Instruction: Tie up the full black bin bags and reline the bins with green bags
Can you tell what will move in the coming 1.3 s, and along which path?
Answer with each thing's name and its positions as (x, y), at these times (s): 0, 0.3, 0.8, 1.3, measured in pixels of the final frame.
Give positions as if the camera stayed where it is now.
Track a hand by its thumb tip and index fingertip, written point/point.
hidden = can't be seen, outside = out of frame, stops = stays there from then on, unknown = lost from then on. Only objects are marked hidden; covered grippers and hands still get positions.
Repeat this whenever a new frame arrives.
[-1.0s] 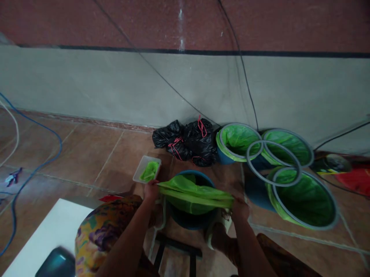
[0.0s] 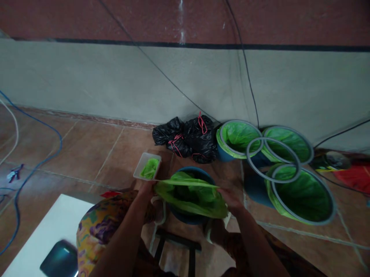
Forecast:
left hand: (158, 182)/(158, 181) (168, 180)/(169, 169) (188, 181)/(187, 183) (186, 172)/(184, 172)

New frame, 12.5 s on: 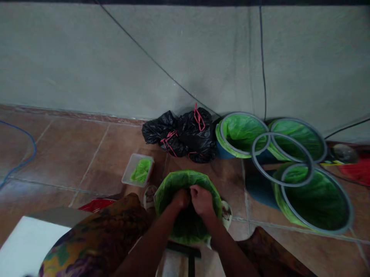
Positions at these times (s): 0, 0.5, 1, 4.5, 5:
right hand: (196, 185)/(192, 185) (201, 178)/(198, 173) (204, 182)/(209, 175) (206, 181)/(206, 175) unknown

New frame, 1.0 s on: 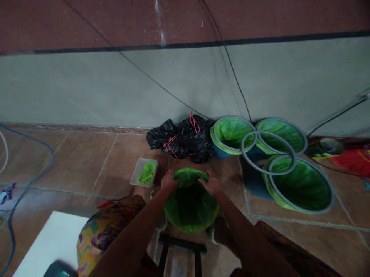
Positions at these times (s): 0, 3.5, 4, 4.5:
left hand: (180, 179)/(174, 170) (178, 175)/(177, 169) (183, 167)/(185, 167) (182, 165)/(183, 166)

